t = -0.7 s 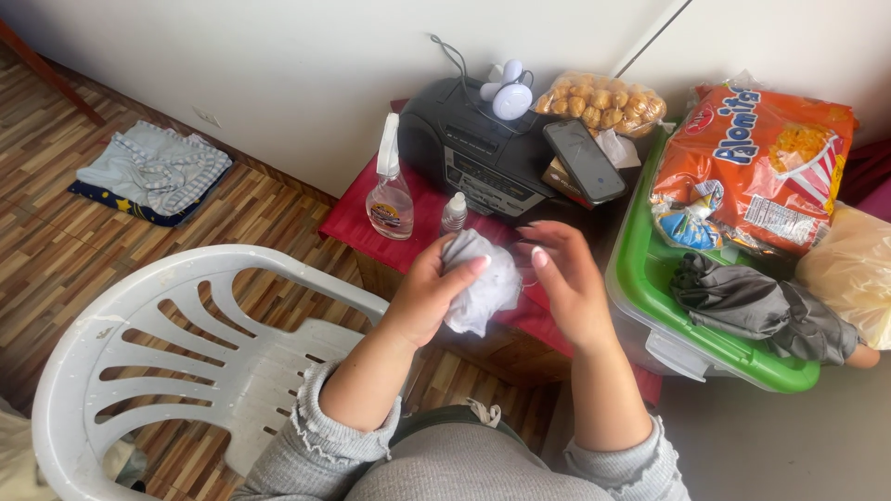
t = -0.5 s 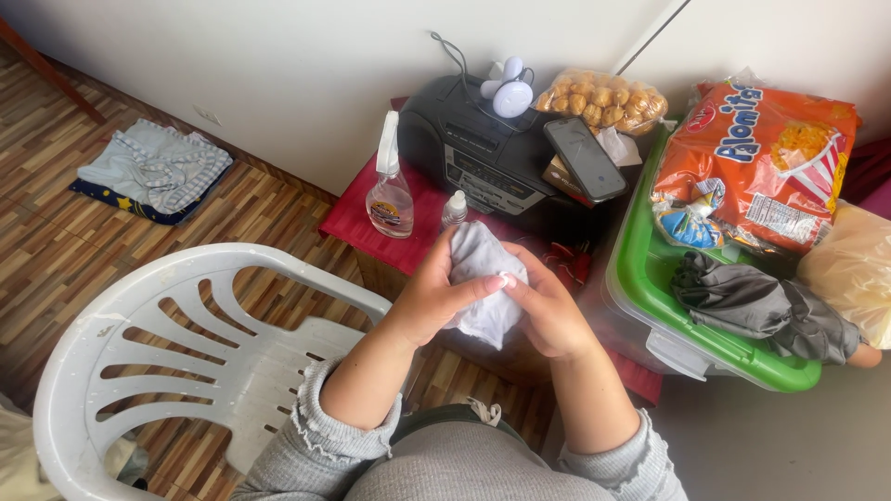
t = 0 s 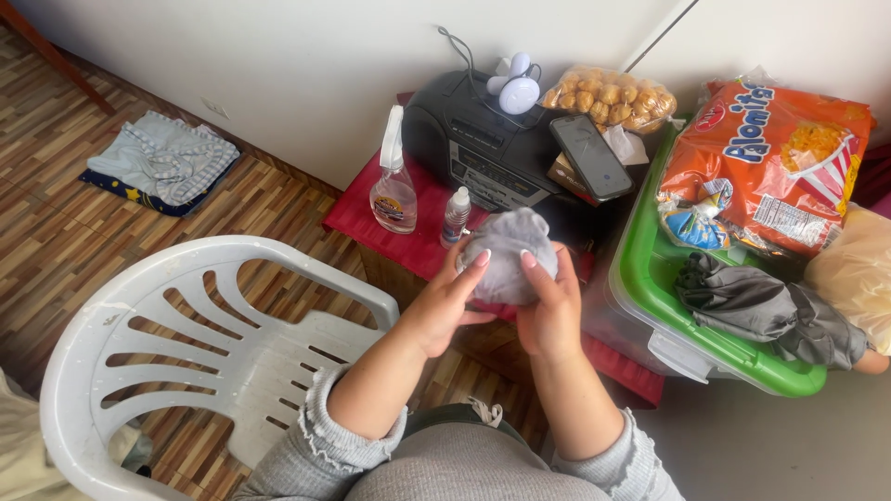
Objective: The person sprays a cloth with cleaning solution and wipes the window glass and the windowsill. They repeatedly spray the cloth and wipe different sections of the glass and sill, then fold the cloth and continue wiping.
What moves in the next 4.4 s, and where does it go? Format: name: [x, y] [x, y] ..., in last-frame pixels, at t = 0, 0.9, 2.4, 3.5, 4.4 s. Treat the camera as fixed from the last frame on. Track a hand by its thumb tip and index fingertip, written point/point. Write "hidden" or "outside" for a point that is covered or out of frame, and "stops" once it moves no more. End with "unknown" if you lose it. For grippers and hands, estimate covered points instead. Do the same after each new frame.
light grey cleaning cloth: [507, 257] [443, 267] [346, 157] [328, 160] [329, 161]
clear spray bottle with white trigger: [393, 185] [393, 185] [387, 213] [393, 187] [397, 124]
left hand: [490, 249]/[473, 231] [431, 251]/[424, 242] [328, 143]/[321, 144] [295, 143]/[311, 143] [307, 155]/[309, 145]
right hand: [529, 252]/[534, 250] [491, 246]/[495, 243] [377, 218]/[374, 189] [379, 167]/[394, 143] [402, 157]/[406, 131]

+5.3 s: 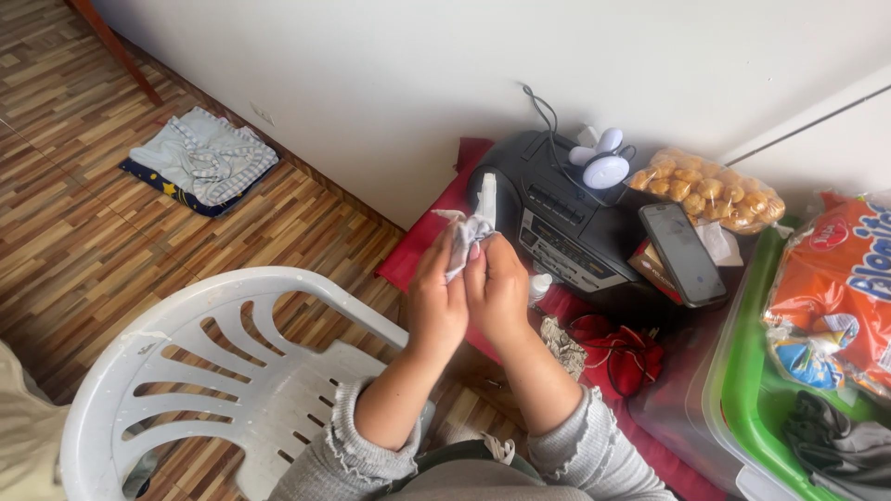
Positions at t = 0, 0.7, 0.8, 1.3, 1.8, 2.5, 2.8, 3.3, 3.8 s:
light grey cleaning cloth: [464, 241] [471, 245] [472, 245] [467, 247] [518, 257] outside outside outside outside
left hand: [468, 253]/[459, 224] [439, 251]/[440, 227] [458, 251]/[458, 223] [458, 257]/[457, 229] [477, 234]/[490, 230] outside outside outside outside
right hand: [477, 248]/[475, 263] [517, 244]/[501, 260] [489, 244]/[486, 263] [495, 246]/[488, 261] [591, 263]/[578, 240] outside outside outside outside

